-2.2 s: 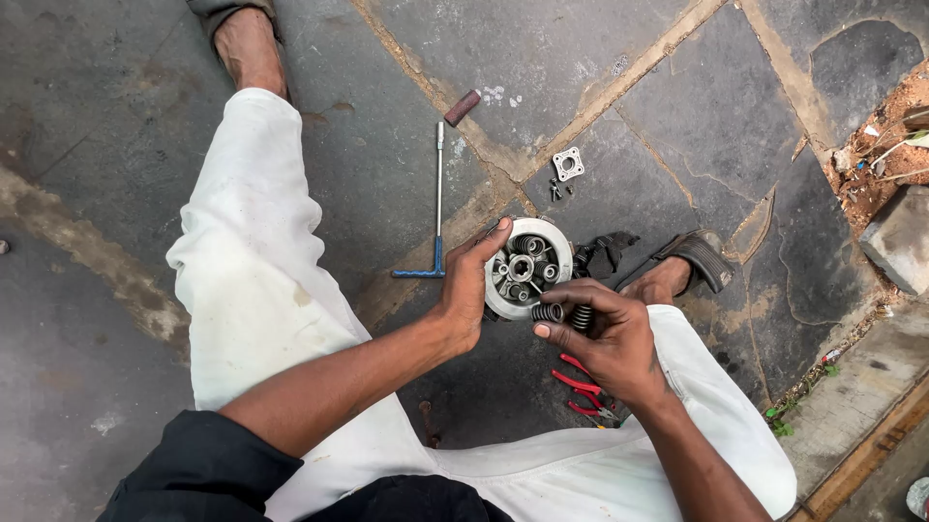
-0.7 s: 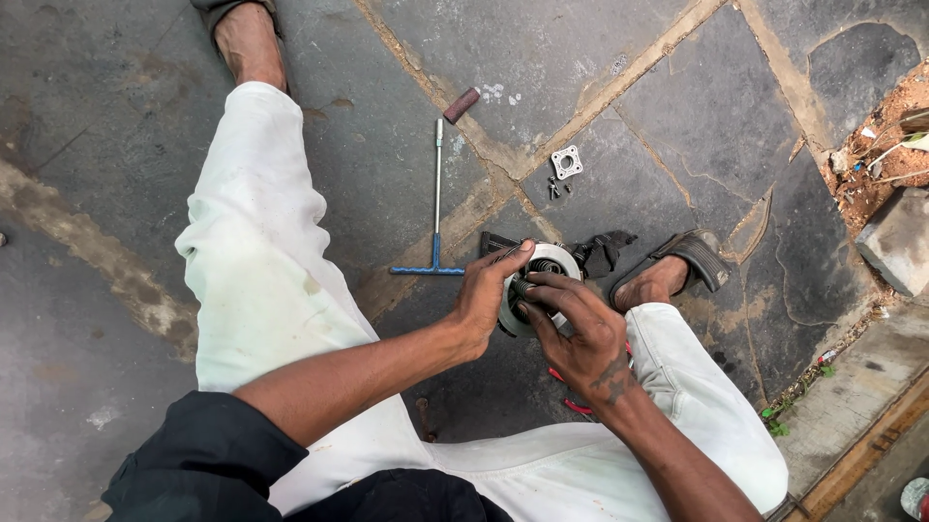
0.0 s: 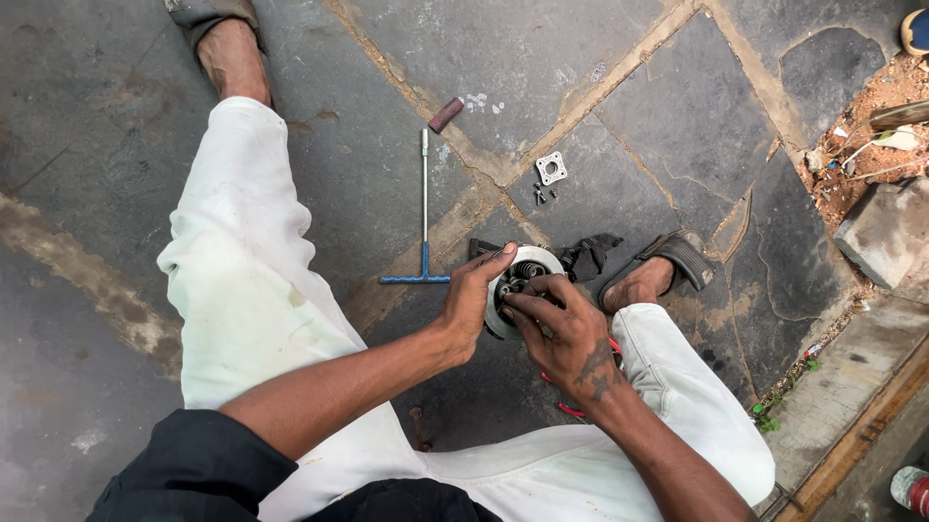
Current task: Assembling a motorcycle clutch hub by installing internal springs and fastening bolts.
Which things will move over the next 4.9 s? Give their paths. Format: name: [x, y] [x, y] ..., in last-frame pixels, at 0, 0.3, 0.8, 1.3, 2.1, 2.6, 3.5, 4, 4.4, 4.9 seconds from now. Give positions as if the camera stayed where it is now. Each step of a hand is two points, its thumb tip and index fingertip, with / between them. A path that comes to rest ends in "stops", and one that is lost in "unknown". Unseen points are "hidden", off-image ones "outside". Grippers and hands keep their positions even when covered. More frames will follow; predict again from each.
round silver clutch hub: [523, 291] [523, 294] [521, 298] [511, 289] [471, 257] [475, 253] [517, 262] [534, 263] stops
square metal lifter plate: [550, 168] [550, 168] [550, 168] [550, 168] [550, 178] [547, 163] [554, 286] [543, 273] [544, 264] [539, 260]
left hand: [507, 249]/[524, 262] [506, 251]/[528, 266] [505, 253]/[528, 265] [496, 246]/[511, 266] [443, 217]/[466, 237] [446, 218]/[473, 238] [489, 234]/[510, 231] [508, 234]/[528, 233] [518, 248]/[522, 229] [531, 257]/[520, 227]
right hand: [515, 316]/[509, 297] [516, 311]/[512, 283] [506, 317]/[514, 286] [577, 247]/[580, 243] [541, 187]/[562, 171] [538, 180]/[555, 171] [547, 306]/[585, 255] [528, 297]/[562, 246] [527, 292]/[563, 240] [527, 300]/[559, 240]

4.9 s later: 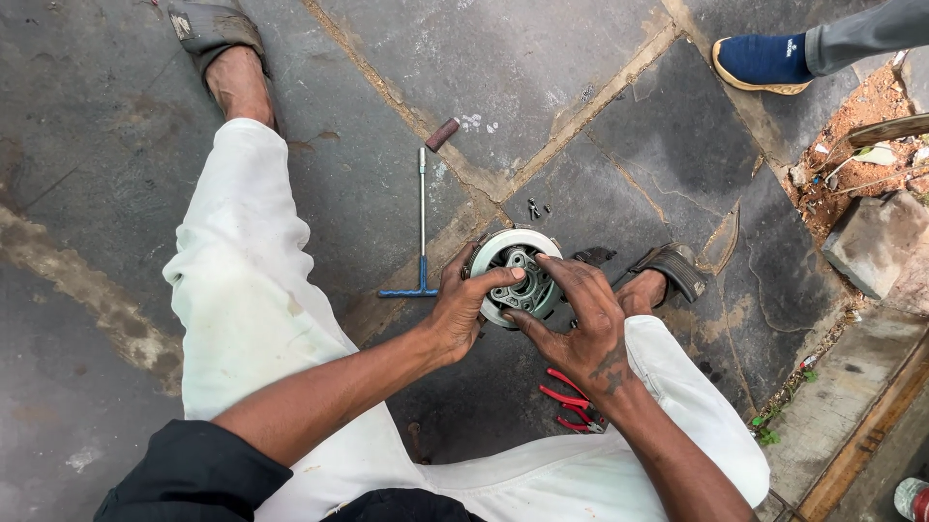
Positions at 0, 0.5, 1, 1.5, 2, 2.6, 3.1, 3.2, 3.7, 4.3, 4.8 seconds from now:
round silver clutch hub: [517, 277] [523, 278] [532, 279] [534, 280] [533, 276] [532, 279] [537, 282] [535, 281] [535, 280] [526, 294] [527, 296]
square metal lifter plate: [520, 280] [524, 284] [534, 283] [537, 283] [536, 280] [534, 282] [540, 285] [538, 285] [537, 283] [528, 300] [531, 300]
left hand: [515, 277]/[506, 247] [521, 283]/[516, 247] [533, 285]/[524, 260] [535, 280]/[519, 261] [535, 274]/[516, 254] [547, 315]/[530, 227] [533, 296]/[531, 251] [530, 288]/[528, 254] [534, 283]/[537, 253] [535, 306]/[524, 264] [537, 312]/[531, 270]
right hand: [513, 320]/[542, 259] [555, 287]/[568, 249] [550, 294]/[550, 265] [551, 297]/[552, 268] [548, 288]/[546, 267] [551, 286]/[547, 265] [553, 290]/[553, 265] [550, 292]/[553, 264] [551, 288]/[550, 262] [545, 301]/[542, 268] [548, 301]/[541, 266]

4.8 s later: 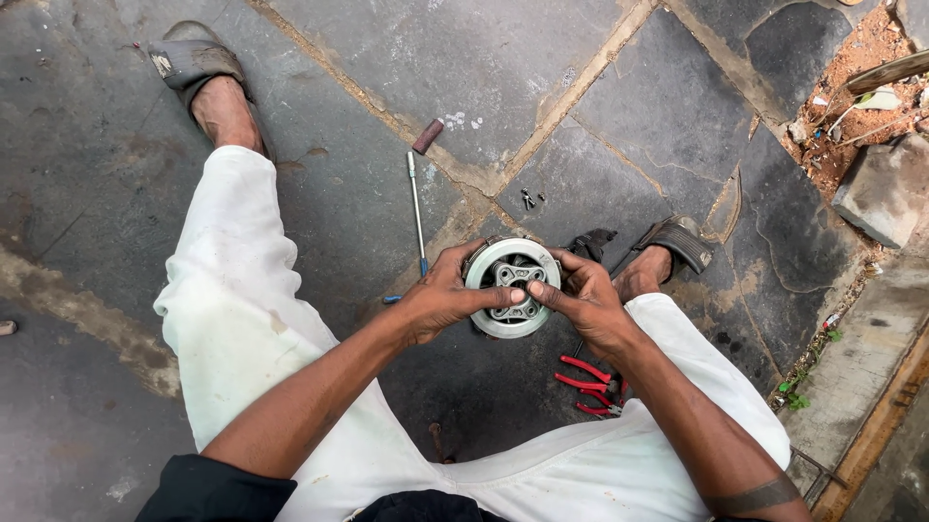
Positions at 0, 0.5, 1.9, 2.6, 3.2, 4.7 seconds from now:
round silver clutch hub: [512, 287] [512, 281] [464, 275] [461, 280] [495, 293] [509, 298]
square metal lifter plate: [517, 291] [516, 283] [473, 276] [472, 281] [504, 294] [514, 301]
bunch of small bolts: [531, 197] [531, 197] [515, 194] [539, 183] [609, 256] hidden
small steel bolt: hidden hidden hidden hidden [585, 206] [512, 276]
left hand: [519, 302]/[515, 261] [517, 292]/[512, 254] [476, 276]/[459, 257] [473, 283]/[459, 262] [505, 304]/[499, 270] [485, 277]/[505, 281]
right hand: [533, 290]/[526, 257] [535, 280]/[529, 248] [516, 212]/[507, 194] [538, 180]/[541, 176] [604, 209]/[577, 211] [519, 290]/[515, 264]

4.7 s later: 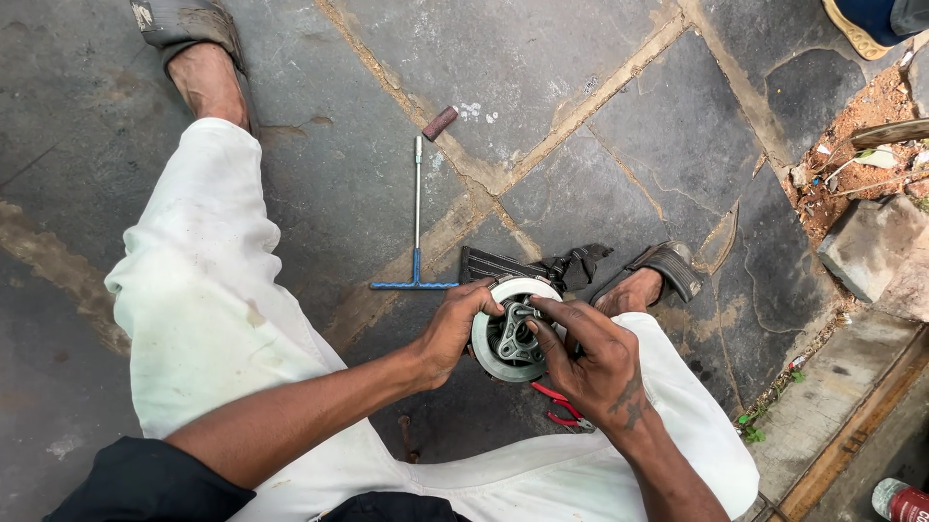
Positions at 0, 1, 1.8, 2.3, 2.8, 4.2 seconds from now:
right hand: [534, 328]/[534, 299] [527, 334]/[525, 306] [525, 337]/[523, 304] [522, 335]/[529, 308] [518, 341]/[522, 299] [526, 332]/[532, 304]

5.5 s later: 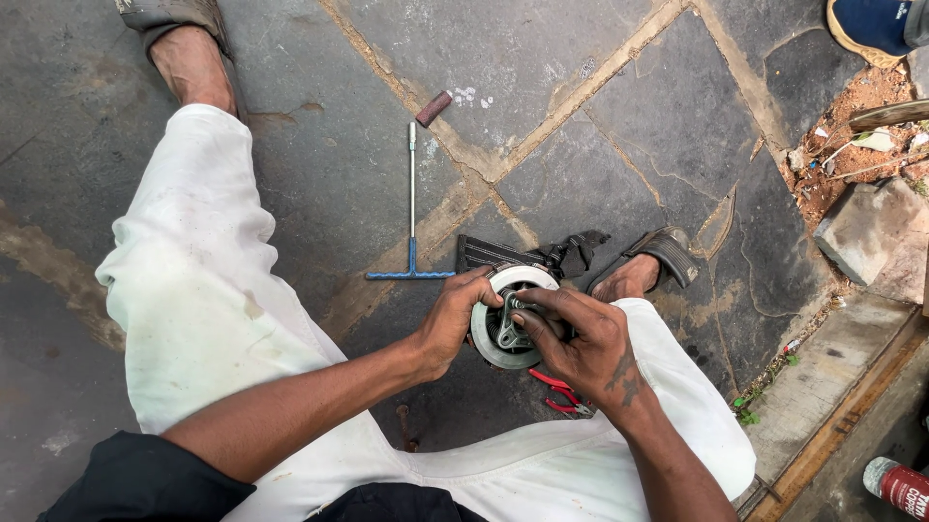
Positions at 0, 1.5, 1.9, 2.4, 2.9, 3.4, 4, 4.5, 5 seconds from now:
round silver clutch hub: [515, 316] [507, 305] [499, 293] [501, 293] [477, 215] [460, 233] [508, 277] [489, 262] [513, 265]
square metal lifter plate: [517, 322] [513, 309] [505, 294] [506, 296] [482, 219] [464, 236] [514, 277] [496, 264] [517, 267]
small steel bolt: [515, 303] [499, 292] [491, 277] [490, 278] [460, 204] [445, 224] hidden hidden [503, 252]
small steel bolt: hidden hidden [559, 296] [604, 270] [547, 238] [555, 219] [566, 191] [571, 268] [548, 286]
left hand: [493, 295]/[509, 298] [479, 280]/[505, 282] [467, 261]/[494, 279] [467, 262]/[498, 271] [429, 181]/[471, 190] [415, 204]/[449, 214] [487, 240]/[511, 251] [467, 228]/[491, 238] [482, 229]/[508, 243]
right hand: [519, 323]/[523, 293] [603, 271]/[576, 267] [575, 285]/[542, 286] [596, 281]/[598, 258] [545, 242]/[551, 234] [515, 228]/[525, 221] [568, 200]/[580, 195] [577, 283]/[583, 260] [559, 308]/[563, 279]

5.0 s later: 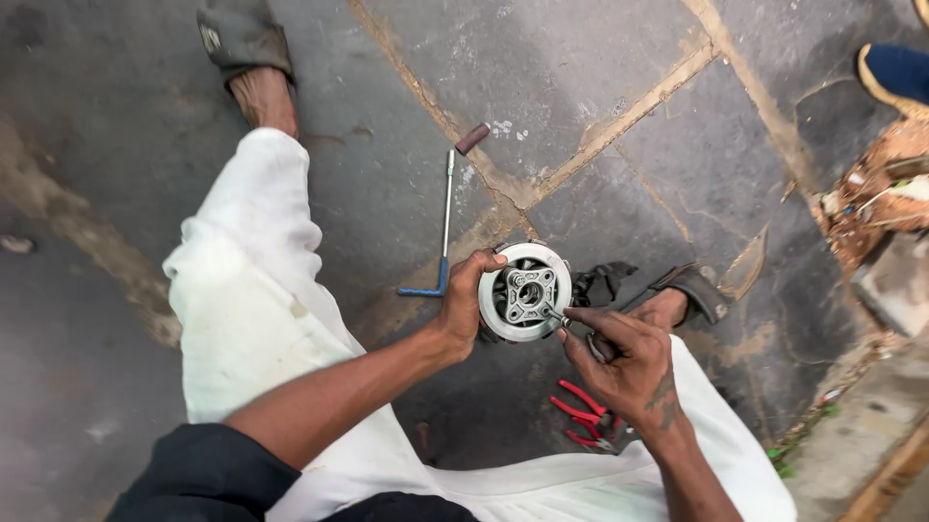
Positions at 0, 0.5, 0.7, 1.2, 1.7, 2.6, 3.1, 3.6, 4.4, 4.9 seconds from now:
left hand: [496, 255]/[521, 271] [502, 252]/[520, 270] [493, 246]/[512, 276] [493, 242]/[513, 261] [496, 246]/[514, 258] [513, 259]/[525, 254] [514, 257]/[527, 253] [513, 256]/[526, 255] [511, 258]/[524, 258] [508, 256]/[519, 260]
right hand: [565, 336]/[571, 309] [567, 335]/[567, 302] [568, 326]/[570, 295] [553, 324]/[558, 296] [556, 325]/[560, 298] [542, 327]/[558, 306] [551, 323]/[563, 300] [549, 330]/[557, 301] [543, 325]/[555, 291] [555, 312]/[564, 291]

